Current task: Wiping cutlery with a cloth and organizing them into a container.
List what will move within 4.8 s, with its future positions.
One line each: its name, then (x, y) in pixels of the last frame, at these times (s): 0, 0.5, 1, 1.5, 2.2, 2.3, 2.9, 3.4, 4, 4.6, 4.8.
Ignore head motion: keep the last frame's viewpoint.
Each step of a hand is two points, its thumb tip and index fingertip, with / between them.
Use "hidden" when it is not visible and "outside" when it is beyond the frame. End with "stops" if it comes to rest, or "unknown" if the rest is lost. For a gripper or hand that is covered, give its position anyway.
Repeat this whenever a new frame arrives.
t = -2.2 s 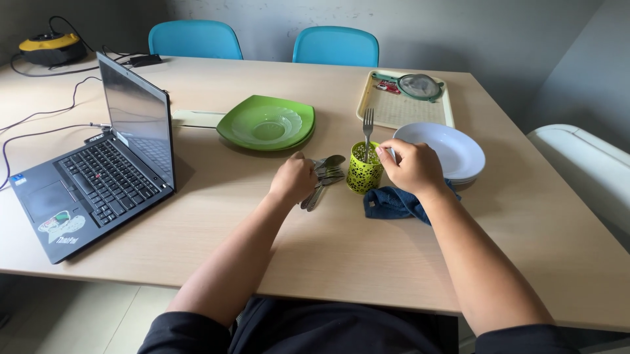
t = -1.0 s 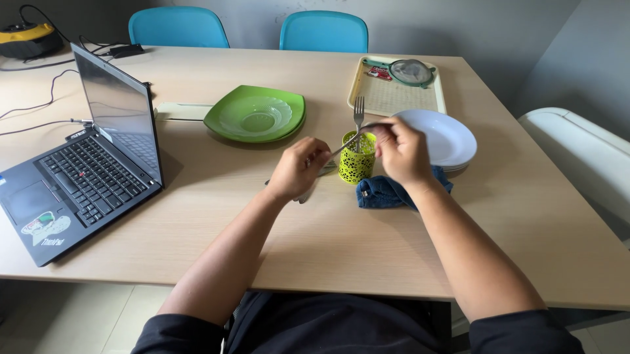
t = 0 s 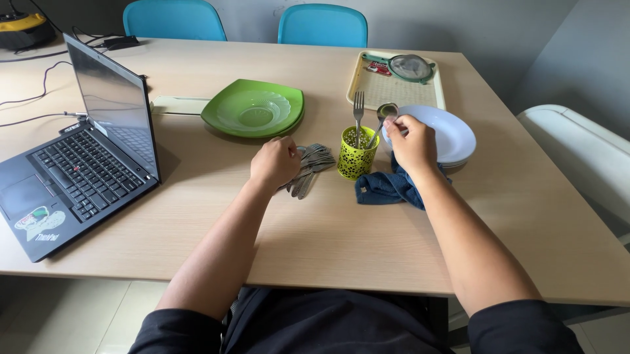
large steel spoon: (379, 128) (361, 121) (361, 121) (361, 121) (361, 121) (361, 121) (361, 121) (361, 121) (361, 121) (341, 127) (358, 120)
steel fork: hidden hidden hidden (298, 151) (327, 135) (337, 140) (378, 125) (388, 119) (357, 120) (351, 128) (366, 123)
left hand: (295, 158)/(292, 157) (296, 162)/(291, 159) (298, 171)/(290, 168) (288, 157)/(288, 160) (315, 146)/(314, 145) (322, 151)/(321, 150) (325, 154)/(325, 150) (321, 156)/(320, 152) (315, 160)/(315, 154) stops
right hand: (387, 123)/(387, 127) (382, 132)/(381, 130) (381, 135)/(373, 130) (378, 135)/(371, 133) (369, 130)/(370, 128) (366, 132)/(368, 129) (406, 107)/(401, 110) (411, 98)/(409, 103) (360, 99)/(362, 85) (350, 107)/(348, 104) (367, 97)/(366, 95)

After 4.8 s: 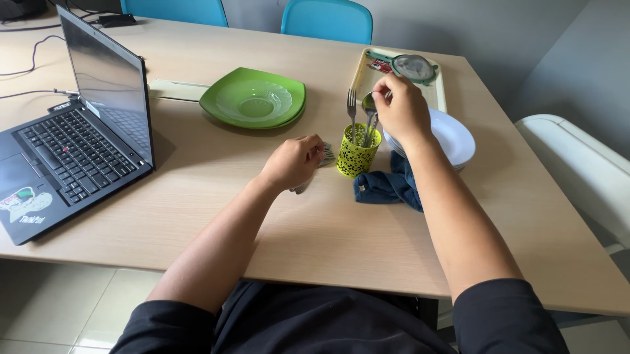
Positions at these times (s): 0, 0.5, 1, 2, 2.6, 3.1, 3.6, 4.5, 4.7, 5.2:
steel fork: hidden hidden hidden hidden (302, 150) (300, 141) (312, 154) (320, 215) (350, 107) (361, 102)
left hand: (319, 158)/(320, 152) (320, 159)/(321, 156) (321, 160)/(321, 156) (300, 165)/(296, 162) (291, 161)/(293, 162) (288, 151)/(289, 153) (303, 140)/(313, 144) (309, 189)/(317, 194) (347, 126)/(353, 130) (370, 121)/(368, 116)
right hand: (376, 95)/(376, 93) (373, 88)/(371, 88) (373, 92)/(372, 93) (407, 121)/(407, 123) (400, 128)/(400, 131) (399, 128)/(399, 131) (398, 132)/(397, 132) (403, 133)/(402, 135) stops

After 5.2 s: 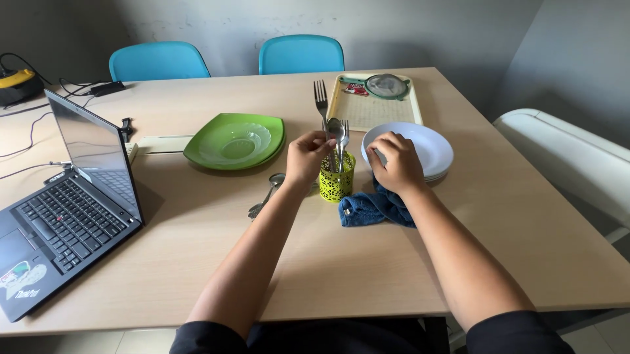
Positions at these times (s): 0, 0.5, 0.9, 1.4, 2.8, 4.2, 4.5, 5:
steel fork: (326, 126) (314, 142) (323, 148) (323, 148) (314, 153) stops
steel fork: hidden hidden hidden hidden hidden (285, 181) (281, 175) (285, 162)
steel fork: hidden hidden hidden hidden hidden (285, 180) (281, 175) (285, 162)
left hand: (337, 142)/(335, 138) (331, 156)/(323, 149) (319, 154)/(322, 151) (323, 152)/(320, 149) (280, 179)/(279, 175) (283, 187)/(281, 189) (281, 179)/(278, 179) (286, 165)/(283, 161)
right hand: (368, 149)/(369, 153) (368, 151)/(367, 154) (367, 151)/(367, 155) (395, 127)/(381, 129) (422, 115)/(413, 124) (367, 144)/(362, 149) outside (378, 273)/(365, 284)

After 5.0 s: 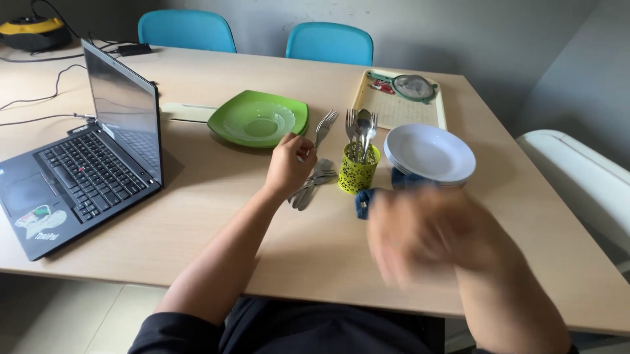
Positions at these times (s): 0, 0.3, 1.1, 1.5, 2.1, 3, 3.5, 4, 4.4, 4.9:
steel fork: (313, 150) (339, 166) (342, 177) (399, 136) (383, 150) (376, 138) stops
steel fork: (313, 150) (339, 166) (346, 179) (327, 157) (329, 157) (347, 173) (391, 143) (384, 153) (381, 145) (381, 145)
left hand: (313, 153)/(311, 149) (335, 171)/(335, 169) (344, 178)/(341, 175) (328, 160)/(325, 158) (331, 160)/(326, 159) (343, 179)/(345, 175) (332, 162)/(333, 158) (325, 162)/(325, 157) (319, 163)/(318, 159) (303, 180)/(298, 177)
right hand: (417, 247)/(398, 260) (357, 156)/(365, 148) (349, 167)/(351, 175) (407, 130)/(403, 138) (381, 149)/(384, 152) (356, 163)/(358, 166) (412, 130)/(410, 140) (387, 145)/(390, 152) (383, 153)/(381, 149) (385, 154)/(380, 148)

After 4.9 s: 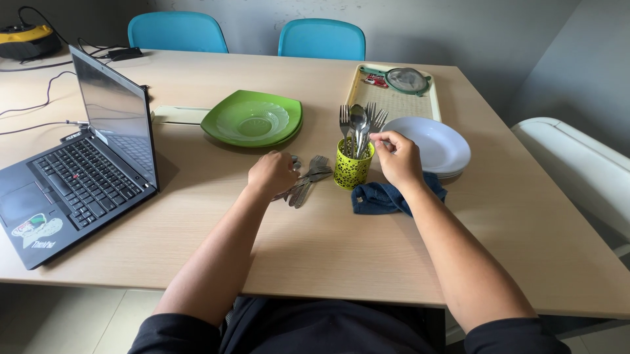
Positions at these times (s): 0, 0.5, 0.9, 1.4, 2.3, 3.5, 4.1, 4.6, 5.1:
steel fork: hidden hidden hidden (303, 177) (339, 160) (369, 135) stops
steel spoon: (275, 172) (275, 172) (275, 172) (275, 172) (275, 172) (275, 172) (277, 171) (281, 169) (311, 149)
small steel spoon: (303, 180) (301, 180) (301, 183) (293, 192) hidden (284, 186) (284, 186) (284, 186) hidden
left hand: (295, 175)/(289, 172) (296, 183)/(301, 184) (299, 187)/(297, 188) (305, 187)/(298, 186) (333, 170)/(330, 161) (290, 161)/(283, 158) (279, 176)/(277, 174) (280, 175)/(278, 178) (312, 155)/(315, 145)
right hand: (376, 145)/(370, 139) (376, 146)/(370, 141) (375, 146)/(370, 142) (375, 146)/(369, 143) (348, 149)/(351, 170) (378, 140)/(379, 147) (373, 145)/(374, 150) (373, 144)/(374, 150) (353, 157)/(351, 157)

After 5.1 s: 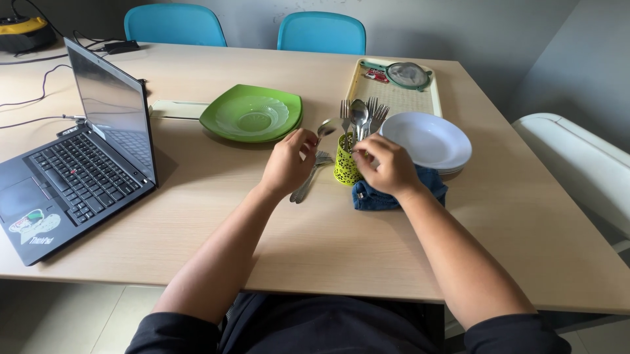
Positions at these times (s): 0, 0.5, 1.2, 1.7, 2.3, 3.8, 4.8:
steel spoon: (311, 144) (318, 141) (346, 142) (348, 136) (344, 139) (336, 137) (336, 137)
small steel spoon: hidden hidden hidden hidden hidden (284, 183) (286, 164)
left hand: (312, 150)/(316, 140) (316, 142)/(293, 101) (323, 152)/(326, 117) (328, 154)/(336, 114) (330, 157)/(327, 109) (296, 173)/(296, 167) (292, 165)/(292, 154)
right hand: (354, 152)/(353, 152) (345, 161)/(342, 158) (349, 149)/(352, 145) (352, 132)/(353, 130) (357, 157)/(357, 153) (362, 149)/(361, 149) (361, 149)/(360, 149)

